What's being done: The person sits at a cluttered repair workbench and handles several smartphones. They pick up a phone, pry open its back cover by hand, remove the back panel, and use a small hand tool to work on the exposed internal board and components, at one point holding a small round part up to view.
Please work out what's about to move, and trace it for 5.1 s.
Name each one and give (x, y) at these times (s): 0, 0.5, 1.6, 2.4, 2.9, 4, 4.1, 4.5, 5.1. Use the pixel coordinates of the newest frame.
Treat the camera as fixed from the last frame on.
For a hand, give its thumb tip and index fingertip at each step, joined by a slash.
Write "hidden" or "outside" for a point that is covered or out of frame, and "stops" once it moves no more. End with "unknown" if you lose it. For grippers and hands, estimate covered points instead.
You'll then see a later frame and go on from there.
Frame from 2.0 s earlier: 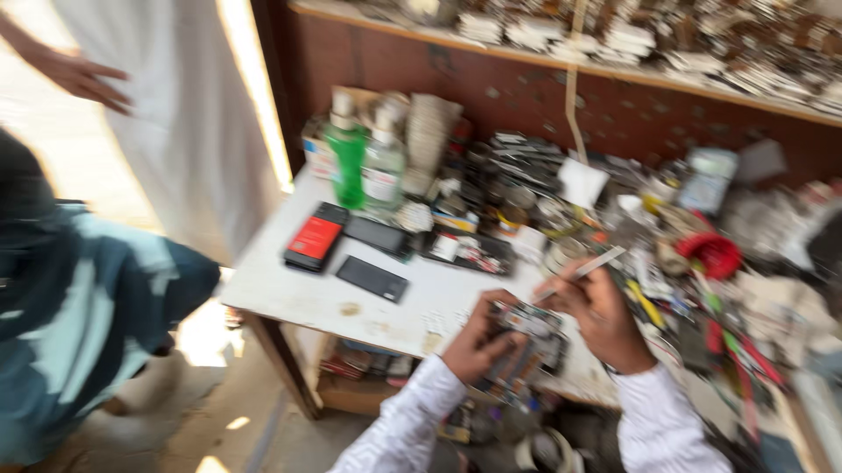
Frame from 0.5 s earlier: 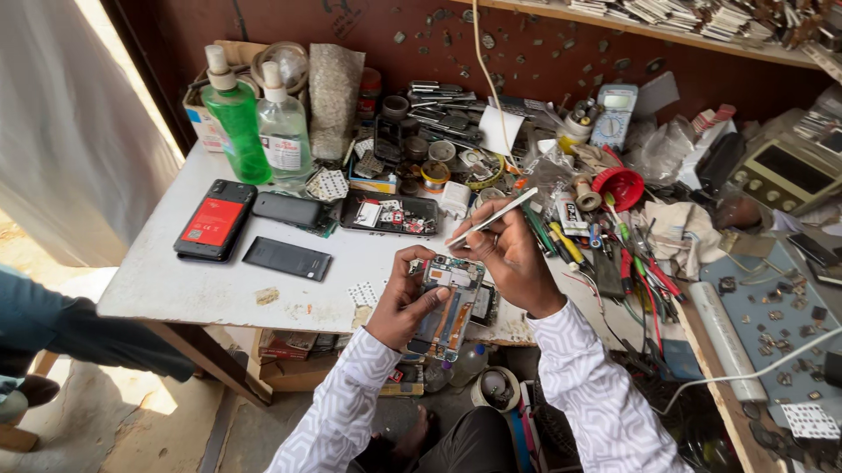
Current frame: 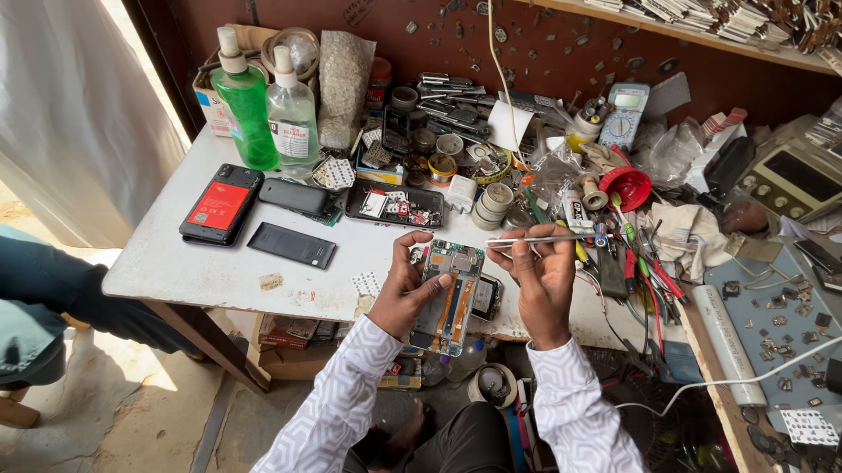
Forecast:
metal tweezers: (537, 239) (539, 268) (526, 283) (508, 290) (519, 279) (476, 275) (472, 274) (460, 276) (448, 287)
left hand: (448, 278)/(430, 239) (442, 279)/(425, 240) (440, 278)/(422, 237) (443, 277)/(424, 237) (442, 278)/(423, 237) (445, 279)/(416, 219) (446, 278)/(413, 218) (442, 285)/(394, 218) (449, 288)/(395, 215)
right hand: (519, 243)/(529, 234) (517, 269)/(528, 258) (500, 283)/(513, 270) (492, 283)/(491, 274) (501, 281)/(508, 270) (500, 273)/(494, 252) (474, 276)/(472, 246) (446, 283)/(443, 234) (440, 277)/(441, 237)

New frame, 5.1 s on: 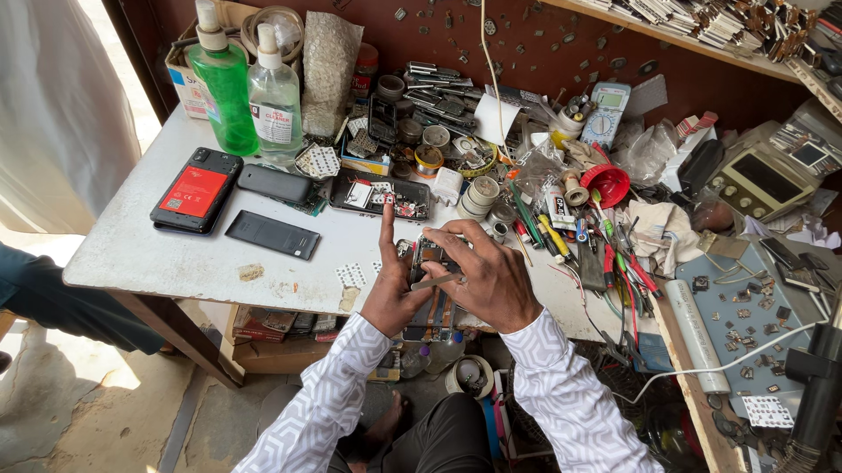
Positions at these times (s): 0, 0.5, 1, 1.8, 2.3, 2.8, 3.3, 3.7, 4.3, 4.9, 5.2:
opened smartphone frame with orange flex cables: (432, 297) (432, 299) (436, 290) (433, 290) (433, 292) (433, 293) (433, 293) (432, 291) (431, 286) (410, 272) (361, 264)
small phone circuit board: (432, 252) (437, 254) (439, 252) (435, 251) (437, 252) (436, 251) (438, 251) (437, 247) (473, 237) (477, 246) (481, 247)
metal tweezers: (435, 280) (438, 275) (455, 265) (481, 250) (476, 263) (483, 252) hidden hidden hidden hidden hidden
left hand: (434, 280)/(382, 207) (429, 282)/(399, 213) (433, 276)/(419, 233) (431, 273)/(414, 233) (434, 274)/(415, 232) (434, 273)/(417, 235) (433, 274)/(419, 237) (433, 272)/(406, 218) (430, 266)/(398, 217) (403, 252)/(363, 216) (354, 242)/(309, 202)
right hand: (428, 270)/(430, 229) (428, 269)/(433, 229) (459, 235)/(467, 196) (464, 252)/(460, 236) (465, 252)/(449, 235) (467, 253)/(454, 233) (469, 250)/(465, 239) (463, 245)/(464, 236) (508, 246)/(511, 239) (494, 268)/(500, 259) (497, 268)/(502, 259)

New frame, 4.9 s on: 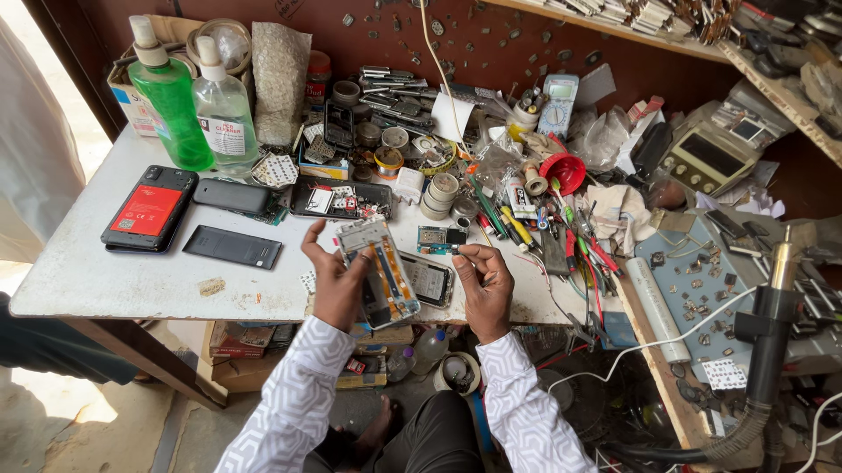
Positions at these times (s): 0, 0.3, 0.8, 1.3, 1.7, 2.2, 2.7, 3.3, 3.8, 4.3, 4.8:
opened smartphone frame with orange flex cables: (378, 272) (328, 268) (319, 279) (323, 274) stops
small phone circuit board: (441, 240) (445, 241) (443, 242) (434, 249) (424, 255) (423, 257) (412, 257) stops
thin black pry tool: (477, 280) (477, 280) (477, 280) (477, 280) (477, 280) (477, 280) (477, 280) (477, 280) (477, 280) (499, 290) (448, 259)
left hand: (367, 252)/(325, 220) (318, 247)/(269, 211) (309, 256)/(272, 214) (318, 255)/(285, 187) (321, 255)/(303, 200) (410, 262)/(400, 247) (411, 255)/(404, 239) (413, 254)/(407, 233) (415, 256)/(408, 234) (410, 251)/(406, 232) (408, 252)/(406, 238)
right hand: (459, 260)/(464, 251) (462, 260)/(466, 250) (460, 261)/(465, 251) (454, 266)/(457, 256) (444, 272)/(449, 263) (440, 278)/(445, 266) (514, 275)/(511, 257) (474, 346)/(502, 271) (480, 338)/(500, 273) (501, 299)/(498, 280) (451, 263)/(453, 252)

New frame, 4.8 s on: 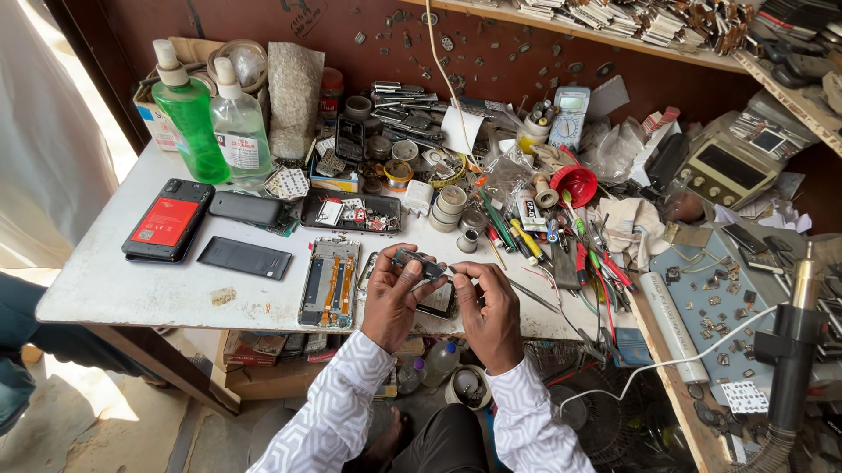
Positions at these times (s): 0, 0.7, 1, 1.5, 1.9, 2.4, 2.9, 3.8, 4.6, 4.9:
thin black pry tool: (454, 272) (462, 282) (465, 283) (466, 281) (465, 278) (459, 272) (455, 276) (461, 286) (521, 306) (521, 306)
left hand: (413, 265)/(412, 250) (426, 269)/(427, 257) (428, 271)/(430, 262) (426, 269)/(426, 259) (425, 271)/(425, 260) (427, 267)/(427, 253) (433, 272)/(432, 258) (416, 262)/(412, 236) (426, 271)/(417, 243) (427, 275)/(408, 246)
right hand: (456, 277)/(457, 265) (455, 282)/(452, 267) (454, 286)/(451, 274) (451, 284)/(448, 271) (447, 284)/(444, 277) (446, 281)/(451, 266) (448, 287)/(458, 281) (453, 298)/(460, 288) (447, 269)/(445, 261) (453, 274)/(457, 253)

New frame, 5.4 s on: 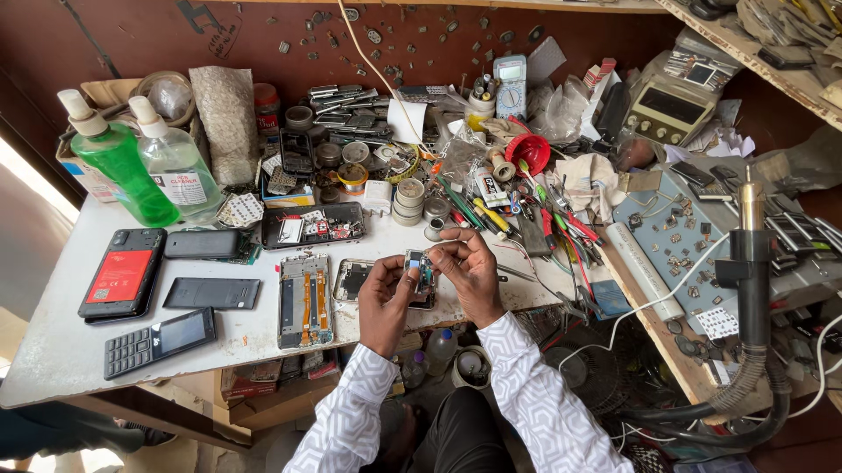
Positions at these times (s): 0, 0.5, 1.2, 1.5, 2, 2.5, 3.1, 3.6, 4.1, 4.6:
small round magnifying loupe: (434, 229) (434, 229) (434, 229) (434, 229) (434, 229) (437, 228) (457, 233) (420, 265) stops
right hand: (436, 254)/(443, 236) (431, 253)/(439, 236) (429, 254)/(437, 237) (430, 253)/(437, 237) (434, 250)/(439, 236) (428, 234)/(444, 215) (479, 228)/(467, 225) (410, 281)/(424, 244) (408, 284)/(420, 250) (410, 285)/(420, 252)

